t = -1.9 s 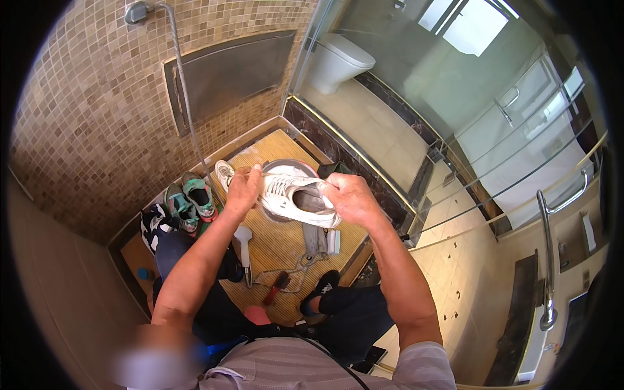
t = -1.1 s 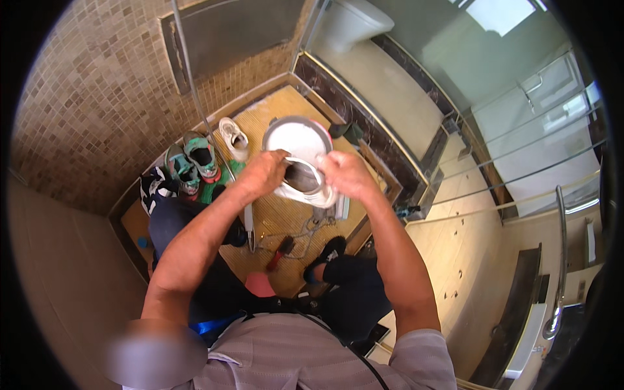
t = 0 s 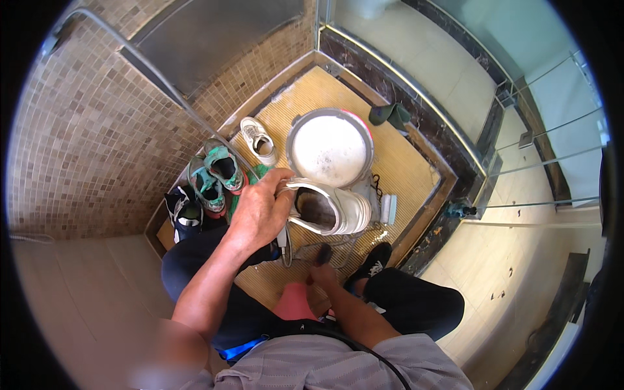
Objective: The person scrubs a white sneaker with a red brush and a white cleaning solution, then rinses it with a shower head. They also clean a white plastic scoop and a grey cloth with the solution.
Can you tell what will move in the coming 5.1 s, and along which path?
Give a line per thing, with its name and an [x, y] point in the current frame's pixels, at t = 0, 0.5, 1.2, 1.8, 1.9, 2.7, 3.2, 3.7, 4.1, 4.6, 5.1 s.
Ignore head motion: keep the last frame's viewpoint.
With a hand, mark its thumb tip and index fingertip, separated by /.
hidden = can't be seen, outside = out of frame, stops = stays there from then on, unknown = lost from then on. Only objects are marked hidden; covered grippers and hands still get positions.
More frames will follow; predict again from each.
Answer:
white lace-up sneaker: [327, 209] [346, 230] [335, 222] [300, 208] [301, 203] [289, 178] [308, 187] [320, 185] [322, 197] [309, 184] [317, 188]
red scrub brush: [321, 258] [362, 236] [384, 173] [377, 191] [367, 198] [342, 255] [332, 243] [349, 255] [336, 234] [327, 244] [331, 255]
left hand: [287, 191]/[288, 173] [312, 203]/[314, 186] [324, 215]/[321, 190] [268, 207]/[315, 194] [269, 206]/[318, 196] [249, 189]/[292, 168] [266, 195]/[310, 183] [280, 184]/[307, 180] [288, 187]/[317, 189] [267, 189]/[303, 178] [272, 188]/[304, 179]
right hand: [311, 266]/[318, 267] [367, 230]/[361, 242] [359, 215]/[368, 213] [331, 235]/[350, 238] [344, 239]/[351, 239] [358, 277]/[350, 258] [343, 266]/[338, 239] [350, 263]/[340, 266] [352, 256]/[342, 238] [337, 268]/[331, 251] [339, 277]/[326, 265]

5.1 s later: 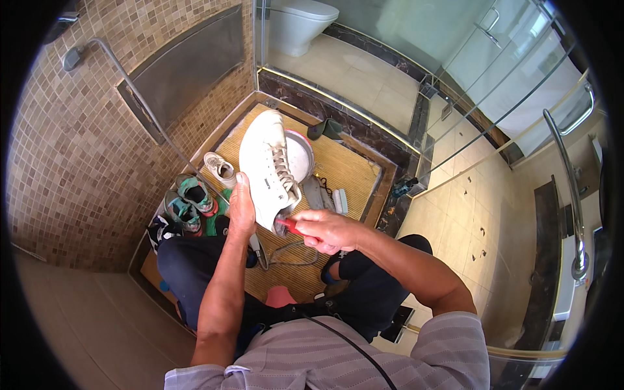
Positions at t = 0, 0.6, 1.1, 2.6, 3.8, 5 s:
white lace-up sneaker: [268, 171] [266, 166] [265, 170] [262, 195] [272, 209] [274, 198]
red scrub brush: [293, 226] [293, 212] [292, 197] [284, 214] [290, 215] [291, 224]
left hand: [236, 172]/[258, 170] [236, 170]/[260, 167] [235, 173]/[261, 169] [241, 195]/[262, 192] [258, 203]/[276, 208] [260, 198]/[277, 205]
right hand: [299, 226]/[288, 227] [308, 221]/[293, 204] [310, 208]/[300, 190] [289, 224]/[288, 216] [291, 228]/[292, 223] [293, 218]/[286, 223]

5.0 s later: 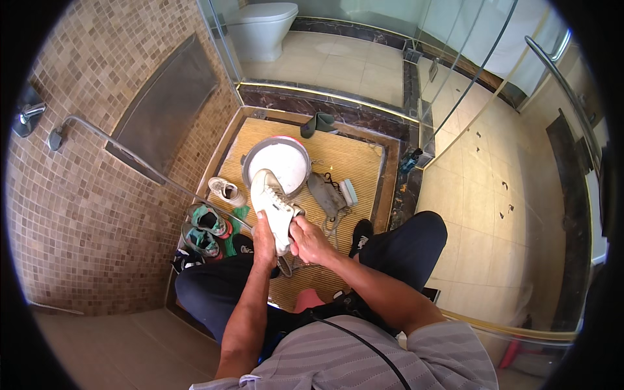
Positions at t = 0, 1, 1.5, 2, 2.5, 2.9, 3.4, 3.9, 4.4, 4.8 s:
white lace-up sneaker: [274, 208] [262, 204] [273, 209] [272, 209] [284, 206] [275, 208] [273, 204] [259, 191] [253, 191] [231, 195]
red scrub brush: [293, 230] [279, 234] [290, 230] [295, 228] [301, 227] [299, 237] [303, 236] [318, 200] [325, 191] [323, 193]
left hand: [259, 212]/[279, 213] [246, 211]/[266, 211] [257, 215]/[271, 217] [264, 213]/[272, 216] [263, 206]/[273, 211] [255, 207]/[265, 212] [251, 205]/[265, 209] [233, 201]/[259, 185] [226, 195]/[253, 177] [226, 206]/[266, 204]
right hand: [293, 223]/[289, 230] [284, 244]/[285, 237] [288, 237]/[288, 230] [285, 231]/[287, 225] [299, 228]/[297, 222] [307, 243]/[303, 234] [318, 235]/[309, 231] [340, 200]/[326, 197] [344, 192]/[330, 190] [343, 196]/[330, 192]

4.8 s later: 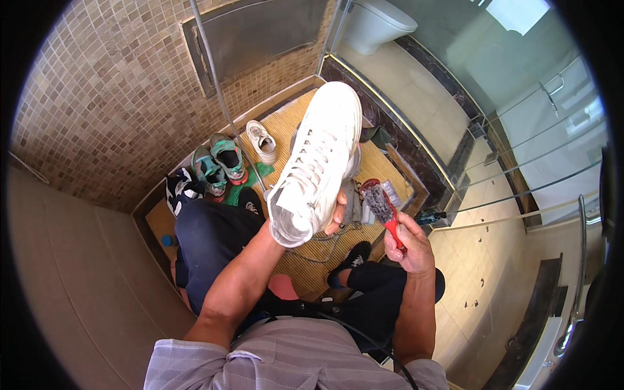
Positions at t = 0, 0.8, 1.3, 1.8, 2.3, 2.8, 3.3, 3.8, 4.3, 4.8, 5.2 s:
white lace-up sneaker: [315, 164] [330, 169] [331, 179] [328, 181] [314, 178] [310, 188] [313, 197] [314, 192] [319, 196] [320, 192] [308, 181]
red scrub brush: [383, 211] [382, 207] [353, 205] [346, 201] [328, 207] [323, 206] hidden hidden hidden hidden [314, 221]
left hand: [303, 172]/[343, 194] [305, 160]/[337, 164] [310, 168]/[331, 183] [306, 172]/[331, 184] [296, 174]/[321, 183] [296, 183]/[310, 188] [301, 190]/[313, 199] [301, 188]/[316, 194] [304, 189]/[317, 198] [302, 190]/[315, 196] [291, 178]/[309, 184]
right hand: [401, 225]/[388, 213] [403, 226]/[393, 209] [363, 222]/[357, 206] [352, 219]/[352, 197] [330, 231]/[335, 210] [322, 218]/[324, 209] [323, 217]/[322, 217] [319, 211]/[320, 211] [320, 208]/[320, 211] [318, 216]/[316, 213] [318, 226]/[314, 213]

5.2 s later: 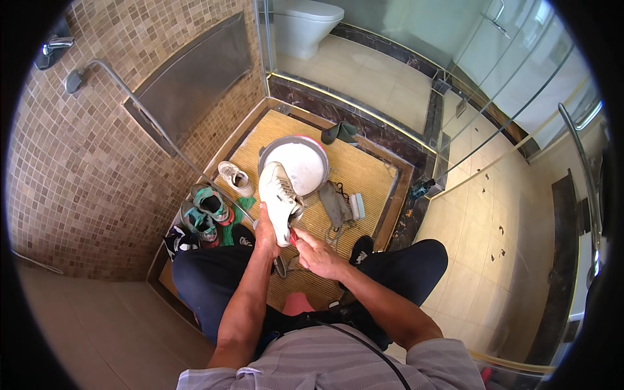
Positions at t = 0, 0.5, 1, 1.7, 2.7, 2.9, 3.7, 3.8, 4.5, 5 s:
white lace-up sneaker: [279, 201] [284, 208] [276, 192] [269, 171] [268, 159] [279, 163] [290, 168] [293, 165] [278, 167] [297, 179]
red scrub brush: [293, 236] [305, 230] [320, 222] [336, 205] [335, 186] [346, 186] [346, 176] [346, 175] [301, 164] [308, 182]
left hand: [262, 204]/[282, 203] [268, 208]/[284, 208] [255, 195]/[280, 187] [250, 175]/[278, 164] [275, 172]/[269, 161] [282, 179]/[276, 166] [287, 179]/[293, 171] [285, 176]/[291, 166] [267, 173]/[284, 160] [284, 184]/[303, 178]
right hand: [297, 239]/[293, 228] [298, 231]/[301, 228] [339, 231]/[322, 222] [361, 210]/[339, 206] [344, 191]/[338, 190] [350, 197]/[348, 188] [353, 186]/[351, 181] [351, 184]/[348, 178] [316, 167]/[313, 164] [311, 182]/[315, 181]

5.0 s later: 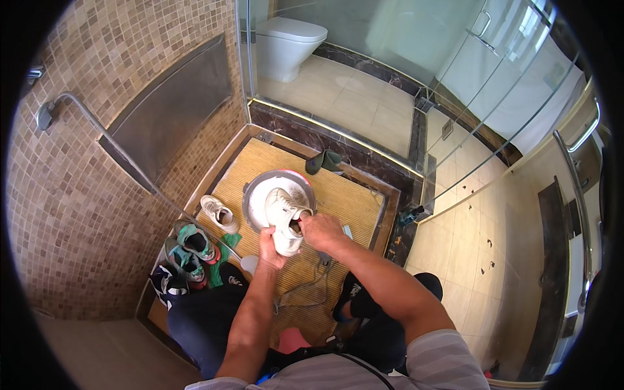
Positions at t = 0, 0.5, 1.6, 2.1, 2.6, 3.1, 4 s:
white lace-up sneaker: [286, 220] [285, 232] [280, 232] [280, 228] [269, 228] [279, 233] [270, 225]
red scrub brush: [298, 224] [295, 246] [291, 245] [287, 243] [282, 241] [290, 257] hidden
left hand: [272, 226]/[291, 219] [276, 233]/[294, 230] [266, 233]/[283, 231] [265, 230]/[284, 226] [259, 230]/[277, 228] [264, 233]/[282, 234] [256, 221]/[271, 219]
right hand: [302, 224]/[305, 222] [294, 250]/[297, 238] [288, 249]/[290, 242] [291, 257]/[291, 240] [287, 261]/[287, 242] [301, 278]/[298, 256] [286, 248]/[284, 235]

